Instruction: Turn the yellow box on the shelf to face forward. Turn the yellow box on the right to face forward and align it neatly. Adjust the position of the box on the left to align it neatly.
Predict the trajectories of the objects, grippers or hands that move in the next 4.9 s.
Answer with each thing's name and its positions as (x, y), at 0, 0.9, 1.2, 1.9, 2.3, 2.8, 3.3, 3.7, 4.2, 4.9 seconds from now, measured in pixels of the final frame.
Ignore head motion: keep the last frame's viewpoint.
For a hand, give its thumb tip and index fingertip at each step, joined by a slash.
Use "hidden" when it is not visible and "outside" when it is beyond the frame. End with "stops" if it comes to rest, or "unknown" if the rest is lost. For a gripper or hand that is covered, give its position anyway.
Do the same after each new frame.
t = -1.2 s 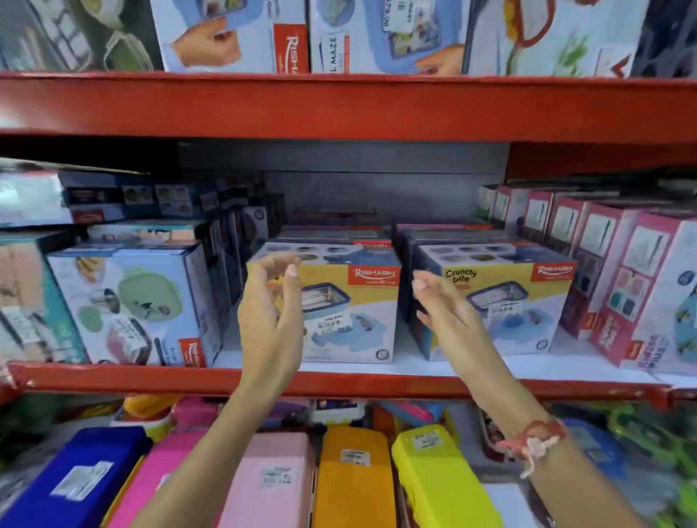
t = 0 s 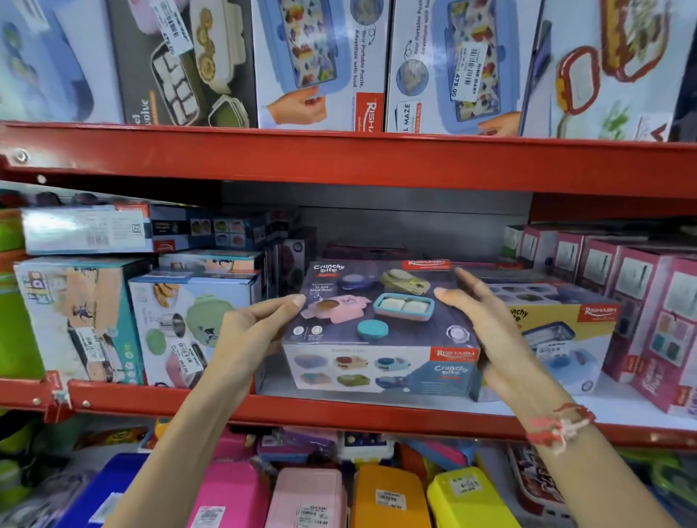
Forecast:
yellow and dark grey Crunchy Bite box: (380, 327) (372, 337) stops
left hand: (303, 302)/(308, 300) (308, 363)/(298, 335) (308, 363)/(294, 337) (490, 351)/(480, 340) (467, 323)/(456, 344) (462, 316)/(480, 325) (480, 335)/(471, 309) (476, 363)/(465, 323) (481, 364)/(468, 323) (286, 343)/(295, 319)
right hand: (434, 295)/(440, 270) (418, 349)/(439, 310) (419, 354)/(440, 315) (640, 348)/(637, 333) (627, 324)/(580, 337) outside/(638, 297) (623, 319)/(605, 291) (597, 353)/(614, 307) (594, 361)/(623, 323) (512, 352)/(446, 321)

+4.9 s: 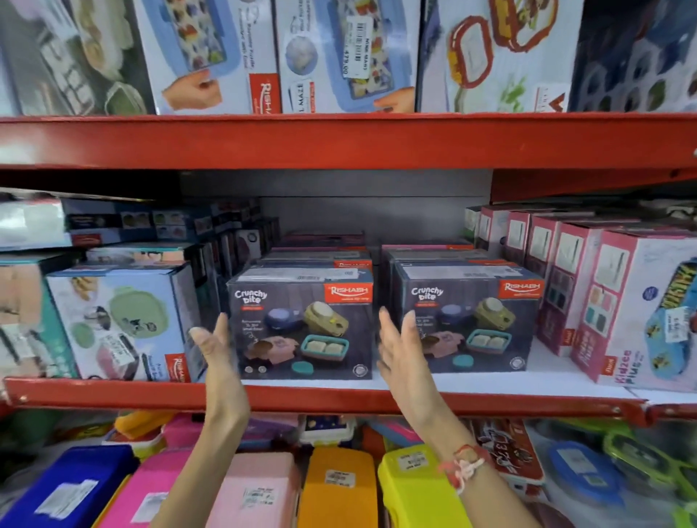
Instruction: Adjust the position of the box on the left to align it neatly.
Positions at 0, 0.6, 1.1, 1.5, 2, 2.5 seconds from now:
yellow and dark grey Crunchy Bite box: (468, 318) (468, 318) (468, 318) (468, 318) (468, 318) (478, 333)
left hand: (195, 331)/(224, 308) (163, 351)/(227, 319) (180, 347)/(225, 325) (306, 347)/(332, 326) (416, 329)/(393, 307) (423, 350)/(408, 323)
right hand: (401, 328)/(373, 303) (366, 351)/(378, 312) (368, 353)/(377, 312) (478, 340)/(472, 306) (536, 326)/(555, 299) (563, 354)/(567, 313)

